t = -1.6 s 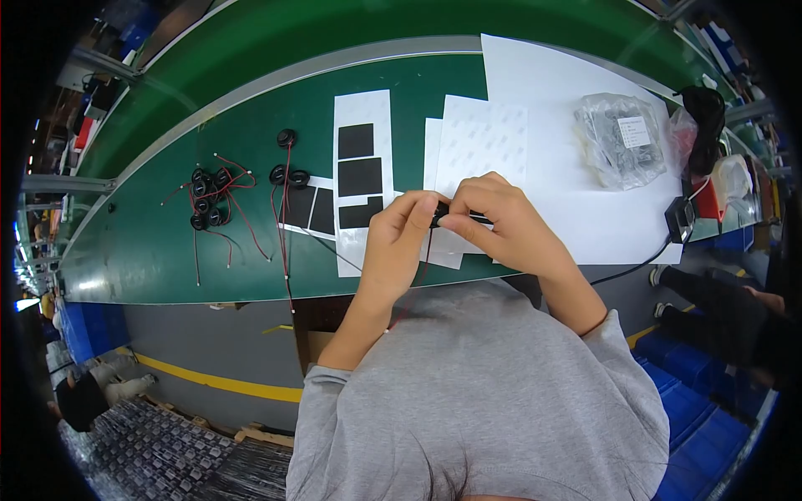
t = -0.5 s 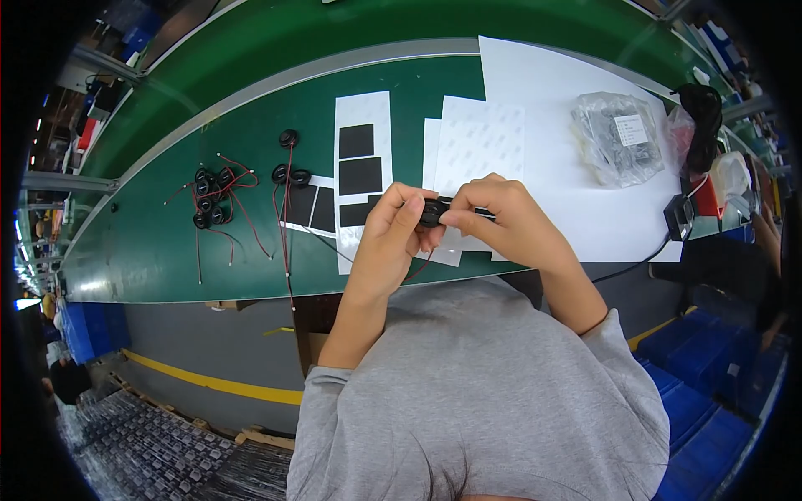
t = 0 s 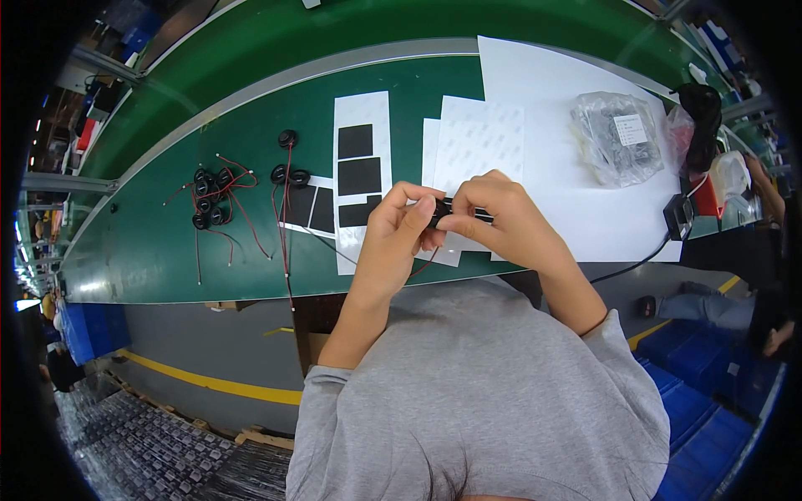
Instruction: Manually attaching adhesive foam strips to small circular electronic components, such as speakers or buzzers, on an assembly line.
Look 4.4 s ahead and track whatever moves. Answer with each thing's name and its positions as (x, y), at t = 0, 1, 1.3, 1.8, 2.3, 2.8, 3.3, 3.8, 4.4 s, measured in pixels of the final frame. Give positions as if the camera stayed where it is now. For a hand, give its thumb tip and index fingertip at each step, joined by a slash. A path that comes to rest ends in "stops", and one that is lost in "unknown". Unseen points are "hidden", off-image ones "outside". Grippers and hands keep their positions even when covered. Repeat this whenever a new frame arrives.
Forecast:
round black speaker with wires: (440, 212) (434, 215) (431, 215) (424, 219) (430, 227) (432, 225) (434, 219) (417, 209) (359, 197)
left hand: (426, 197)/(438, 199) (424, 195)/(425, 202) (416, 191)/(422, 204) (404, 186)/(417, 181) (417, 186)/(443, 181) (421, 188)/(445, 179) (432, 189)/(453, 182) (402, 175)/(442, 195) (345, 181)/(379, 191)
right hand: (451, 223)/(466, 222) (449, 228)/(459, 224) (444, 226)/(456, 222) (418, 244)/(421, 194) (429, 252)/(425, 211) (430, 255)/(425, 188) (431, 246)/(423, 175) (443, 216)/(427, 188) (460, 176)/(455, 152)

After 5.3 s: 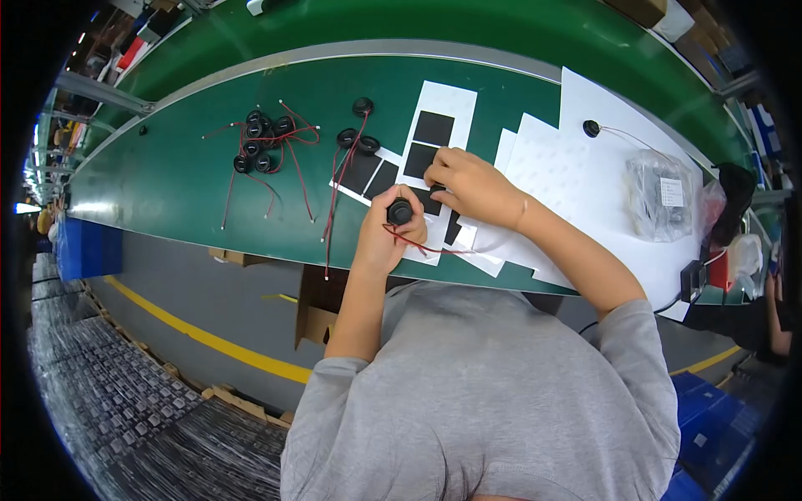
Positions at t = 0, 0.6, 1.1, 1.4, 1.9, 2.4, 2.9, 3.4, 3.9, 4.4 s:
round black speaker with wires: (400, 212) (401, 205) (415, 201) (429, 206) (433, 215) (437, 220) (395, 218) (342, 103) (353, 101) (353, 101)
round black speaker with wires: (590, 128) (590, 128) (590, 128) (590, 128) (590, 128) (590, 128) (590, 128) (580, 120) (590, 120) (470, 213)
small black foam pad: (437, 189) (437, 187) (435, 181) (441, 195) (441, 209) hidden hidden hidden hidden hidden
left hand: (391, 186)/(411, 212) (388, 182)/(413, 202) (397, 183)/(415, 184) (408, 187)/(426, 186) (418, 193)/(435, 200) (424, 197)/(434, 213) (423, 214)/(418, 203) (336, 113)/(321, 106) (376, 137)/(362, 108) (496, 223)/(483, 177)
right hand: (439, 197)/(440, 186) (441, 195)/(440, 185) (442, 186)/(442, 186) (450, 206)/(450, 210) (448, 214)/(448, 218) (448, 221)/(451, 220) (485, 195)/(488, 163) (576, 126)/(577, 109) (580, 119)/(585, 103) (529, 233)/(524, 200)

